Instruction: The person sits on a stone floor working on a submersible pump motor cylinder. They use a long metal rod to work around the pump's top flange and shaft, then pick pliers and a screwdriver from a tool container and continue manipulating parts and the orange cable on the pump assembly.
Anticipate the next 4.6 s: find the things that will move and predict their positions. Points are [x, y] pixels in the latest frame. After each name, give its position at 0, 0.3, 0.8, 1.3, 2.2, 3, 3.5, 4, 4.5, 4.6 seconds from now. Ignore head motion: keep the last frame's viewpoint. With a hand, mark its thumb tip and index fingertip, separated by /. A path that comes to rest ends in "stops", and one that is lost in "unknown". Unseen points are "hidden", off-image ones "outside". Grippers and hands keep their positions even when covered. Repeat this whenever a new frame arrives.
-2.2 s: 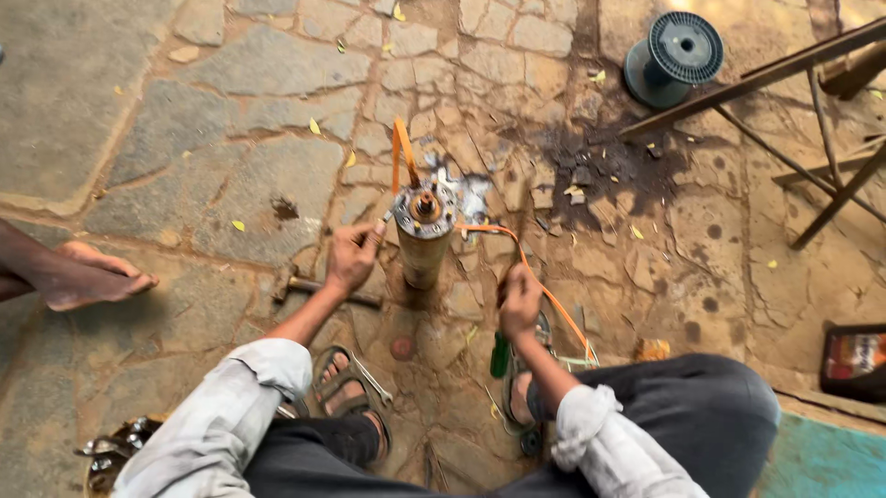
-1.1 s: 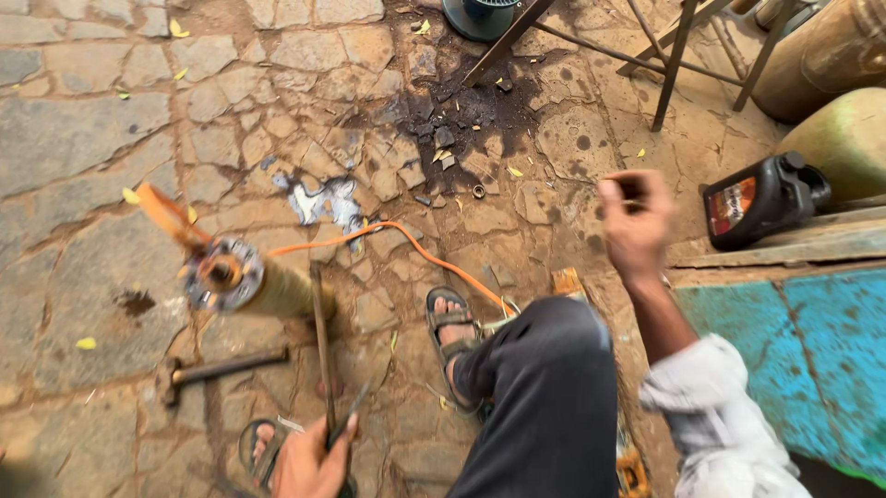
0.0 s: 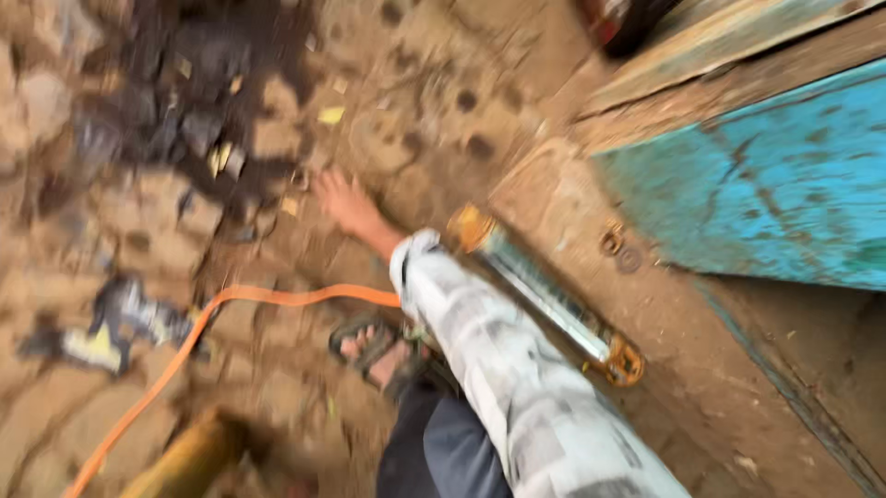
small metal ring bushing: [299, 178] [311, 174] [447, 226] hidden hidden hidden hidden hidden hidden hidden
left hand: [343, 474]/[334, 476] outside outside outside outside outside outside outside outside outside
right hand: [313, 191]/[293, 153] [299, 185]/[295, 168] [440, 226]/[447, 217] [602, 204]/[623, 188] [443, 357]/[434, 338] [432, 376]/[424, 352] [244, 218]/[231, 172] outside [238, 304]/[196, 274] [243, 325]/[205, 299]

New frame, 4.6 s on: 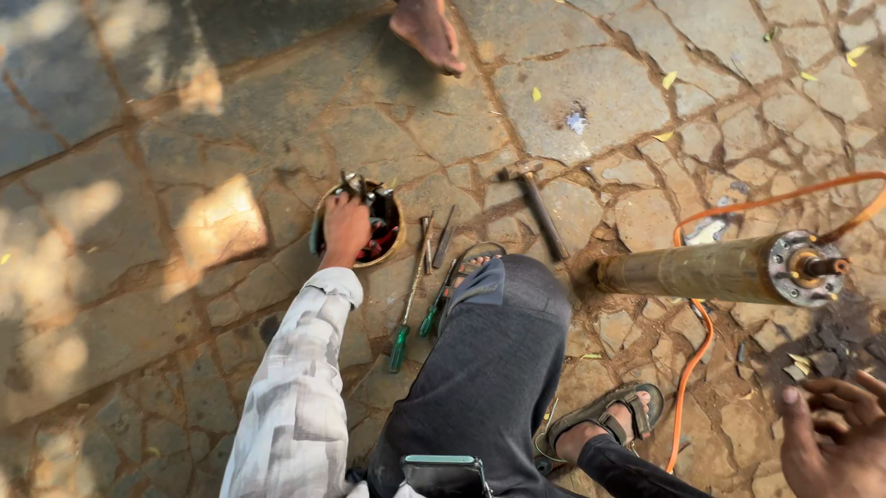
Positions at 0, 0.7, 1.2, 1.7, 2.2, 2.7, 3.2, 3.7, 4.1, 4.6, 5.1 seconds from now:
teal T-handle hex key: [321, 232] hidden outside outside outside outside outside outside outside outside outside
left hand: [364, 216]/[362, 203] [646, 286]/[669, 240] [736, 222]/[744, 196] [719, 233]/[744, 220] [730, 235]/[753, 224] [764, 261]/[755, 224] [747, 248]/[736, 244] [752, 289]/[752, 239] [759, 281]/[771, 254] [759, 261]/[757, 255] [760, 262]/[749, 247]
right hand: [786, 396]/[830, 394] [772, 323]/[776, 285] [874, 276]/[850, 304] [823, 269]/[821, 314] [785, 228]/[834, 251] [791, 213]/[811, 245] [793, 218]/[812, 267] [769, 284]/[812, 290] [867, 279]/[880, 251] [815, 297]/[831, 275] [797, 278]/[832, 250]

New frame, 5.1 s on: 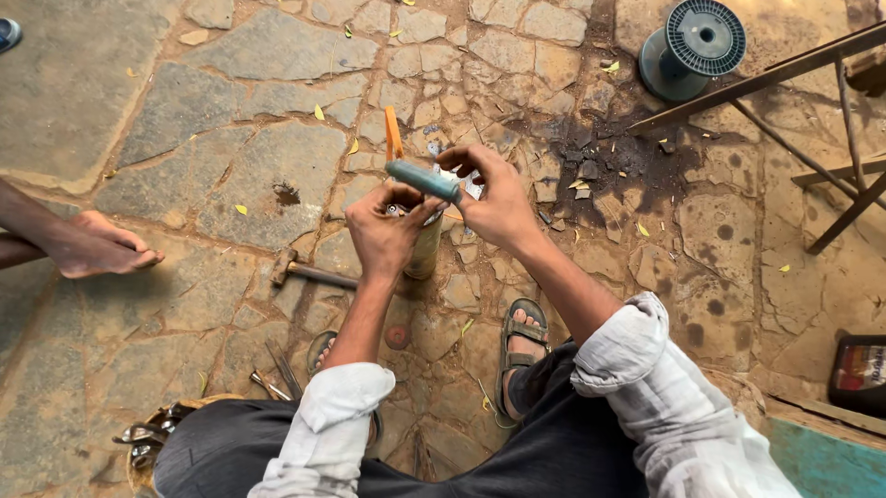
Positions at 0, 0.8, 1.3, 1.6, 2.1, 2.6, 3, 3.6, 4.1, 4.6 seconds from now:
teal T-handle hex key: [422, 181] [424, 164] [418, 173] [419, 176] [420, 170] [457, 125] [455, 124] [438, 131] [412, 159] [447, 133]
left hand: [429, 198]/[418, 193] [427, 197]/[426, 184] [425, 196]/[419, 191] [422, 200]/[424, 190] [426, 223]/[416, 211] [427, 219]/[419, 214] [419, 198]/[384, 182] [434, 198]/[400, 172] [434, 204]/[408, 177] [429, 175]/[423, 146]
right hand: [451, 189]/[442, 159] [469, 188]/[452, 156] [420, 208]/[426, 175] [419, 197]/[420, 180] [416, 197]/[413, 183] [437, 146]/[438, 137] [439, 153]/[437, 145] [423, 147]/[443, 96] [395, 131]/[427, 145] [439, 159]/[408, 115]

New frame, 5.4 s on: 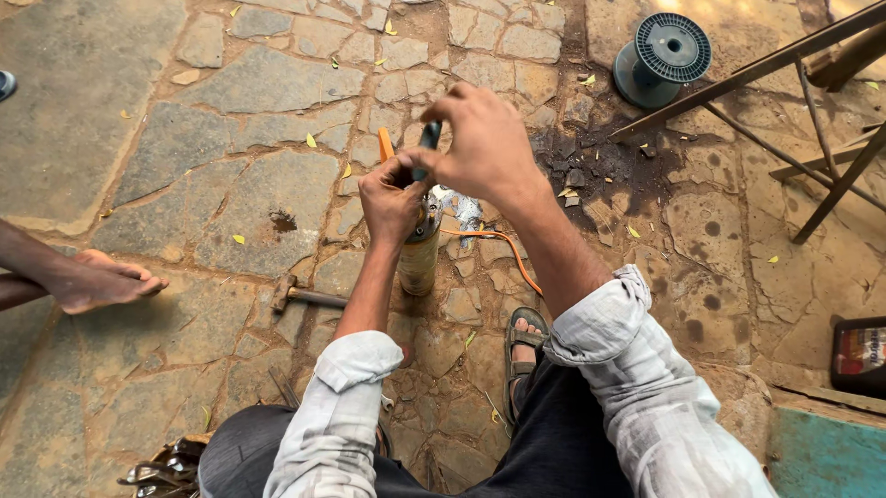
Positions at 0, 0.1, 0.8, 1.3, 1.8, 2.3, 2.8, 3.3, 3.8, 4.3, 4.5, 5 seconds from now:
teal T-handle hex key: [426, 149] [427, 145] [418, 151] [411, 152] [409, 147] [418, 135] [395, 142] [357, 164] [371, 191] [394, 194] [393, 176] [384, 156]
left hand: [428, 171]/[425, 160] [428, 170]/[429, 158] [432, 172]/[430, 165] [427, 169]/[423, 165] [428, 171]/[416, 167] [421, 164]/[419, 155] [413, 158]/[410, 154] [377, 177]/[377, 169] [398, 193]/[385, 191] [436, 218]/[416, 200] [432, 215]/[408, 195] [388, 183]/[395, 171]
right hand: [414, 153]/[430, 117] [423, 156]/[418, 142] [465, 109]/[475, 83] [475, 147]/[487, 125] [478, 151]/[492, 129] [463, 166]/[473, 145] [436, 197]/[430, 187] [432, 196]/[433, 188] [348, 187]/[363, 170] [380, 210]/[405, 199] [372, 203]/[379, 179] [387, 187]/[360, 124]

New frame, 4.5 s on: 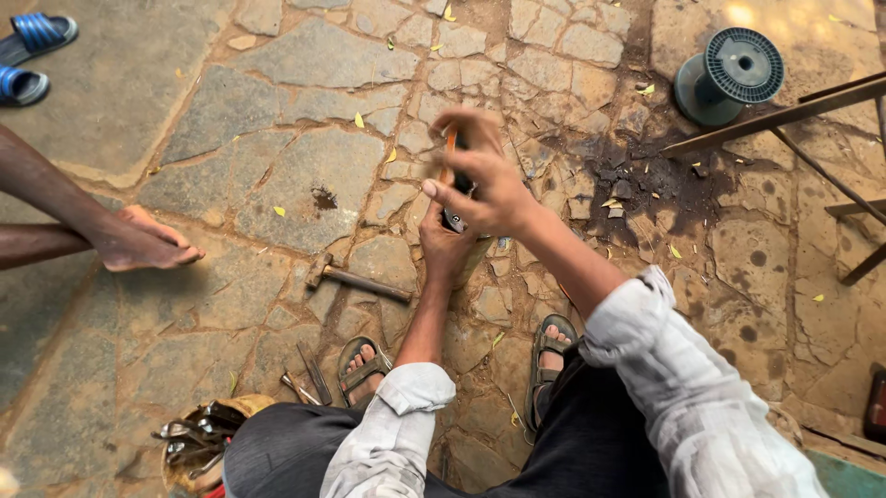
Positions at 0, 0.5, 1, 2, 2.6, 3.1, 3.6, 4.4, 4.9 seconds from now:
teal T-handle hex key: [461, 169] [449, 147] [432, 154] [442, 162] [446, 155] [436, 158] [430, 162] [419, 150] [400, 153]
small metal bolts: hidden hidden hidden hidden hidden hidden hidden [479, 184] [499, 167]
left hand: [484, 211]/[460, 187] [445, 174]/[454, 163] [440, 176]/[440, 178] [452, 175]/[449, 166] [446, 175]/[439, 178] [452, 176]/[442, 171] [450, 176]/[449, 173] [444, 172]/[436, 163] [421, 161]/[416, 148]
right hand: [437, 194]/[447, 170] [451, 178]/[435, 112] [427, 177]/[426, 150] [453, 148]/[447, 114] [445, 173]/[453, 108] [530, 160]/[504, 101] [535, 178]/[514, 138] [483, 192]/[487, 186] [512, 157]/[508, 161]

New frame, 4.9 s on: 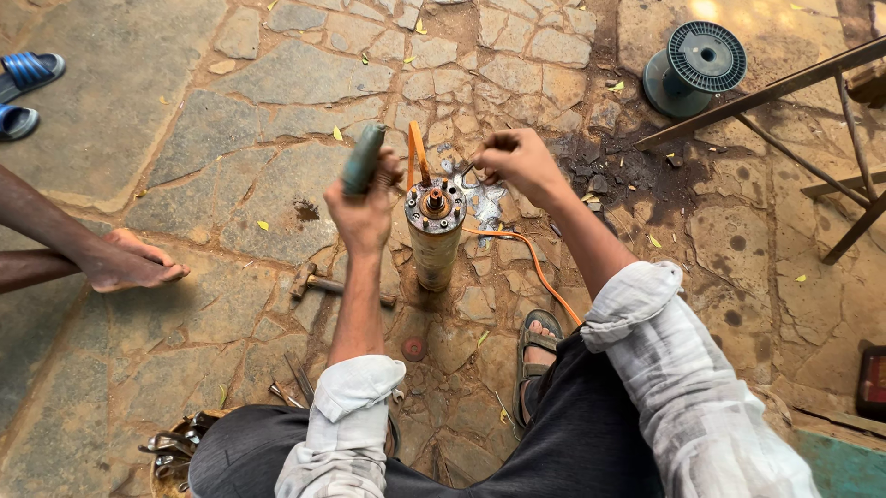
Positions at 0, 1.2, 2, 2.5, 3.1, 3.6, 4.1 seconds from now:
teal T-handle hex key: [364, 159] [413, 157] hidden hidden hidden outside [201, 456]
small metal bolts: [465, 167] [470, 214] hidden hidden hidden hidden hidden
left hand: [385, 165]/[381, 153] [438, 181]/[433, 183] [403, 440]/[392, 440] [396, 456]/[382, 457] [382, 416]/[365, 427] outside [202, 473]/[206, 484]
right hand: [477, 157]/[474, 161] [478, 183]/[461, 203] [693, 492]/outside outside [692, 460]/[728, 462] [615, 352]/[630, 339] [746, 246]/[766, 232]

